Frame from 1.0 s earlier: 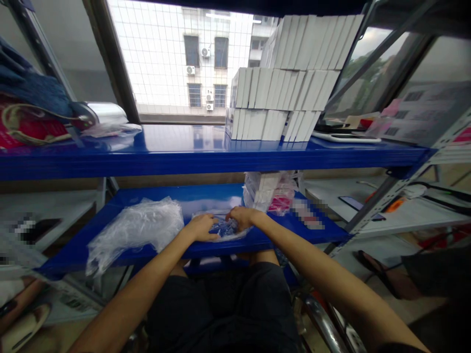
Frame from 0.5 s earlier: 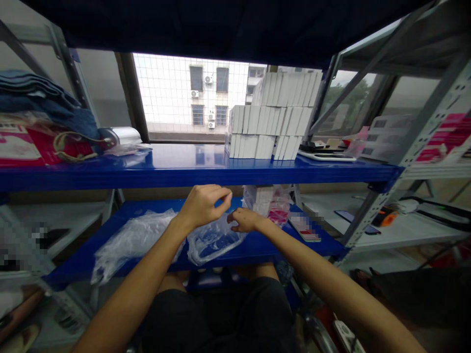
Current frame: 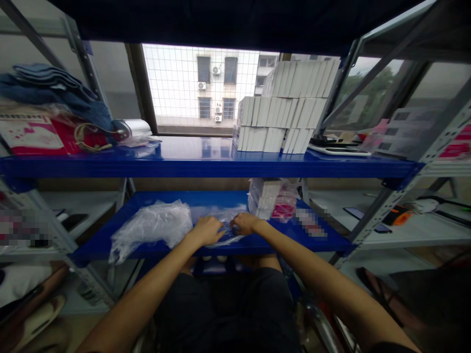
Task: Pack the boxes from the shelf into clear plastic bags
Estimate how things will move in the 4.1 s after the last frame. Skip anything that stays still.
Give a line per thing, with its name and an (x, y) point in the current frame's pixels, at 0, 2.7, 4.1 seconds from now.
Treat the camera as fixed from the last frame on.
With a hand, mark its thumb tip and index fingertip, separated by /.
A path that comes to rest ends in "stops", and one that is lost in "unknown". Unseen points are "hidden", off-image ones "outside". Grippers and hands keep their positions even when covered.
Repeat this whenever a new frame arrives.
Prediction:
stack of white boxes: (249, 111) (223, 122) (223, 225)
left hand: (225, 231)/(224, 230) (197, 116)/(203, 120) (213, 219)/(201, 203)
right hand: (237, 234)/(232, 229) (232, 135)/(238, 89) (240, 225)/(247, 202)

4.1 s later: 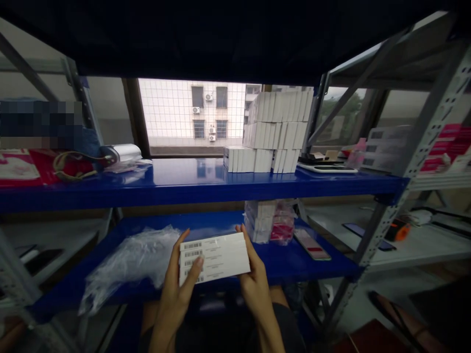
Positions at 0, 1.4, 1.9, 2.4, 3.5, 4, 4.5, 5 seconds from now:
clear plastic bag: (223, 267) (223, 267) (221, 265) (218, 258) (218, 266) stops
stack of white boxes: (214, 258) (221, 249) (223, 252) (221, 252) (218, 263) stops
left hand: (202, 253)/(190, 232) (212, 254)/(203, 240) (212, 260)/(205, 249) (199, 252)/(200, 246) (229, 268)/(233, 257) (226, 261)/(225, 258) (228, 273)/(232, 264) (223, 267)/(228, 265)
right hand: (233, 257)/(240, 228) (236, 267)/(245, 240) (238, 269)/(241, 257) (244, 259)/(250, 239) (229, 272)/(224, 254) (235, 264)/(235, 262) (234, 269)/(228, 257) (229, 265)/(230, 263)

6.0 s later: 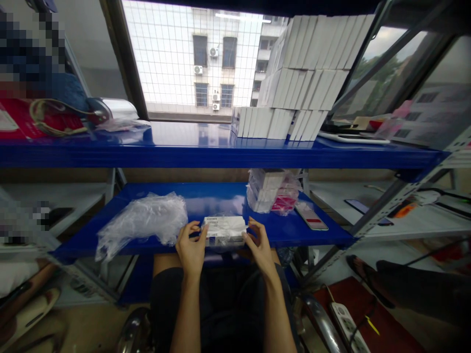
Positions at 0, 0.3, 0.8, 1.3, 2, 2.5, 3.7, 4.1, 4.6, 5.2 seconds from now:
clear plastic bag: (224, 233) (223, 232) (238, 201) (244, 198) stops
stack of white boxes: (224, 230) (223, 230) (238, 202) (244, 199) stops
clear plastic bag: hidden hidden hidden hidden hidden (169, 232) (208, 229) (224, 238) (221, 237) (219, 231)
left hand: (205, 226)/(199, 225) (197, 225)/(198, 229) (241, 206)/(233, 198) (243, 210)/(240, 201) (180, 220)/(185, 215) (156, 238)/(161, 232) (178, 240)/(193, 235) (187, 252)/(213, 246) (201, 231)/(200, 235) (190, 248)/(196, 209)
right hand: (243, 234)/(247, 226) (237, 249)/(248, 221) (240, 217)/(247, 211) (247, 212)/(252, 216) (219, 222)/(224, 228) (179, 235)/(175, 227) (243, 239)/(228, 246) (253, 245)/(239, 242) (258, 243)/(245, 247) (248, 232)/(238, 216)

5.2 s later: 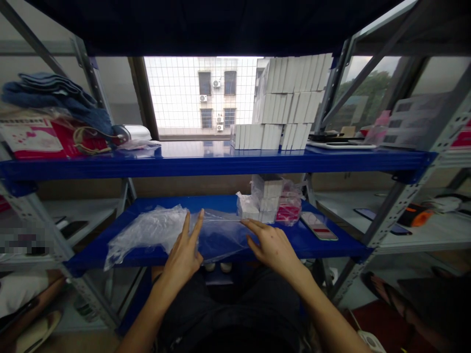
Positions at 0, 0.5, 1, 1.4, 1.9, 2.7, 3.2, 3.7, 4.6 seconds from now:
left hand: (195, 254)/(200, 214) (205, 236)/(210, 224) (198, 257)/(206, 218) (208, 233)/(208, 218) (202, 249)/(204, 218) (215, 231)/(218, 224) (219, 249)/(221, 232) unknown
right hand: (250, 235)/(240, 221) (256, 233)/(245, 239) (257, 252)/(248, 214) (243, 230)/(243, 228) (250, 246)/(243, 219) (235, 229)/(231, 232) (230, 234)/(224, 227) (232, 237)/(233, 230) (249, 124)/(251, 132)

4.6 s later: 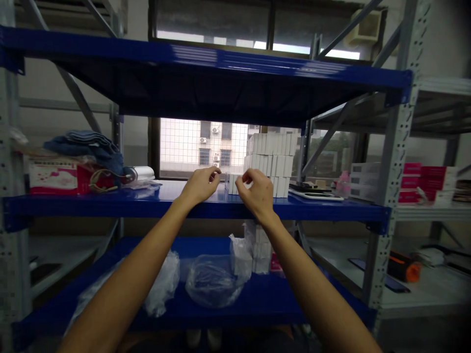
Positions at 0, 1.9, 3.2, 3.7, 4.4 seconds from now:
stack of white boxes: (233, 184) (220, 183) (212, 293) (218, 278) (215, 269)
right hand: (239, 181)/(242, 187) (222, 185)/(234, 167) (223, 291)/(228, 271) (233, 289)/(239, 261) (220, 285)/(238, 260)

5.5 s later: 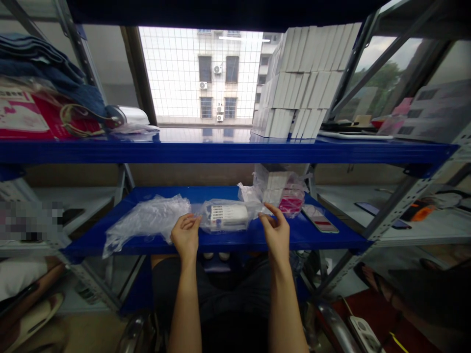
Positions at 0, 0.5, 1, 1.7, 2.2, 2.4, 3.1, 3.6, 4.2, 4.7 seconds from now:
clear plastic bag: (224, 217) (225, 216) (225, 219) (230, 220) (234, 221) (234, 220) (225, 224) stops
left hand: (200, 215)/(193, 214) (211, 214)/(202, 211) (201, 214)/(202, 214) (221, 216)/(212, 212) (218, 213)/(221, 215) (226, 215)/(219, 214) (241, 236)/(246, 219) (240, 224)/(241, 237) (234, 225)/(235, 218) (234, 227)/(234, 229)
right hand: (259, 212)/(263, 204) (251, 215)/(256, 202) (261, 216)/(264, 207) (259, 216)/(262, 208) (265, 214)/(265, 212) (266, 214)/(265, 211) (245, 229)/(238, 228) (241, 222)/(237, 221) (234, 231)/(236, 224) (242, 223)/(233, 214)

